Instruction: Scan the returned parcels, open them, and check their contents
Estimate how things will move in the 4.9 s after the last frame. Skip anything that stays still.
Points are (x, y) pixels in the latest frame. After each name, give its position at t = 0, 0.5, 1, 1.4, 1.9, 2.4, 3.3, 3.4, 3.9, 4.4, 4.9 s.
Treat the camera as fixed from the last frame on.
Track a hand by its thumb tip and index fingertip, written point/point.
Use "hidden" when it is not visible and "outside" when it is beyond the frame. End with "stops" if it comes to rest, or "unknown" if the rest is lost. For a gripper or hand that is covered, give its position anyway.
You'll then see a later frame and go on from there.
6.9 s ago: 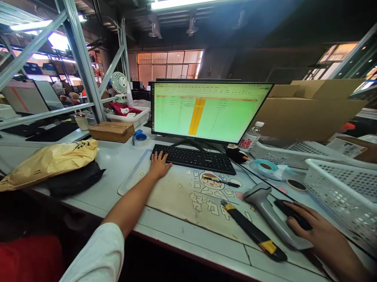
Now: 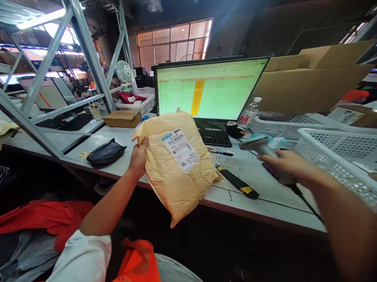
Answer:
yellow padded mailer with shipping label: (177, 163) (173, 168) (162, 176) (163, 177) (152, 169) (161, 169) (165, 176) (166, 174) (164, 172) (159, 171) (157, 168)
grey barcode scanner: (264, 150) (249, 136) (257, 168) (254, 166) stops
black and yellow utility knife: (237, 183) (237, 183) (237, 183) (237, 183) (237, 183) (234, 172) (171, 174) (170, 172) (195, 157) (227, 179) (228, 180)
left hand: (147, 136)/(148, 135) (143, 141)/(147, 142) (132, 156)/(133, 161) (132, 156)/(133, 161) (121, 146)/(125, 149) (189, 194)/(195, 181) (152, 166)/(153, 164) (150, 164)/(150, 165) (144, 159)/(144, 164) (156, 157)/(156, 158) (149, 148)/(150, 150)
right hand: (255, 157)/(263, 165) (244, 150)/(249, 154) (245, 149)/(253, 151) (209, 142)/(214, 141) (212, 147)/(212, 147) (233, 172)/(233, 165) (174, 175)/(169, 168) (173, 174)/(168, 167) (198, 160)/(195, 153) (210, 172)/(209, 165) (153, 163)/(155, 162)

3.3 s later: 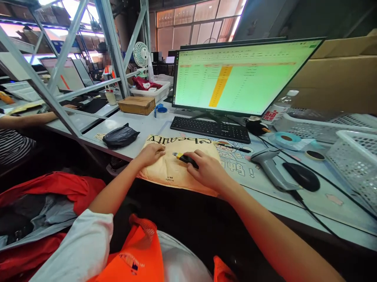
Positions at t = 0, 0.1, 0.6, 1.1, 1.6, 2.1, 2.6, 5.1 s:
yellow padded mailer with shipping label: (178, 163) (179, 162) (179, 159) (173, 157) (172, 154) (170, 159) (174, 168) hidden
grey barcode scanner: (273, 167) (273, 167) (273, 167) (273, 167) (273, 167) (273, 167) (273, 167) (266, 160)
black and yellow utility knife: (187, 160) (186, 158) (215, 146) (244, 173) stops
translucent white product bag: hidden hidden hidden hidden hidden (163, 162) (192, 168) (180, 127)
left hand: (165, 152)/(166, 151) (163, 150)/(163, 152) (159, 144)/(158, 149) (171, 144)/(170, 145) (165, 134)/(165, 137) (150, 114)/(150, 115) (189, 160)/(191, 158) (161, 114)/(160, 111)
right hand: (188, 163)/(183, 155) (187, 161)/(182, 154) (216, 151)/(213, 144) (225, 165)/(225, 159) (168, 149)/(170, 149) (161, 199)/(165, 209) (209, 177)/(203, 170) (253, 167)/(253, 167)

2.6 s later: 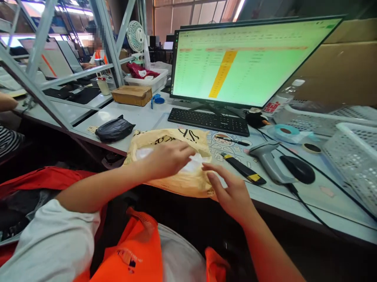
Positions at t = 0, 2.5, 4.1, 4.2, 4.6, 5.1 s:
grey barcode scanner: (271, 161) (265, 155) hidden (324, 138) (272, 150) (263, 157)
translucent white product bag: (190, 164) (178, 120) (185, 107) (187, 105) (188, 110) (168, 154)
flat yellow Sbeauty bag: hidden (164, 119) (173, 155) stops
left hand: (187, 155)/(189, 153) (157, 105)/(156, 103) (178, 59)/(178, 69) (183, 60)/(180, 70) (199, 70)/(189, 79) (183, 125)/(178, 130)
right hand: (208, 173)/(201, 166) (253, 162)/(252, 161) unknown

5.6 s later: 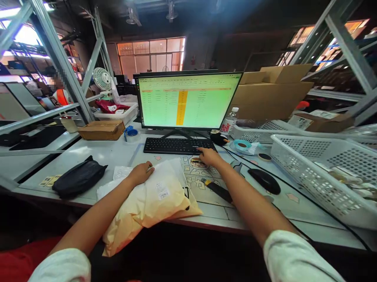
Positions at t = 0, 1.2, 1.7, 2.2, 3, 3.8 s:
black plastic parcel: (80, 178) hidden (130, 182) (178, 197) (167, 181) (161, 184)
grey barcode scanner: (240, 171) (240, 171) (240, 171) (237, 168) (228, 198) (236, 175)

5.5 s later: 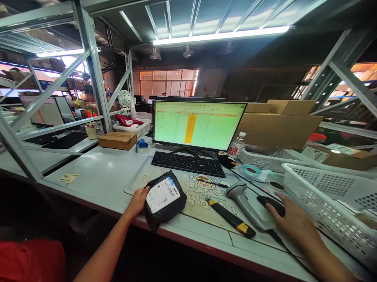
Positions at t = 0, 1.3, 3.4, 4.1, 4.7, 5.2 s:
black plastic parcel: (164, 199) (176, 211) hidden hidden hidden hidden
black and yellow utility knife: (231, 219) (228, 209) (225, 223) stops
round clear-wrapped Sbeauty pouch: hidden hidden (181, 201) (181, 265) (174, 237) (166, 183)
left hand: (150, 185)/(150, 197) (166, 213)/(168, 205) (173, 219)/(176, 207) (166, 261)/(182, 244) (166, 240)/(173, 230) (155, 183)/(161, 181)

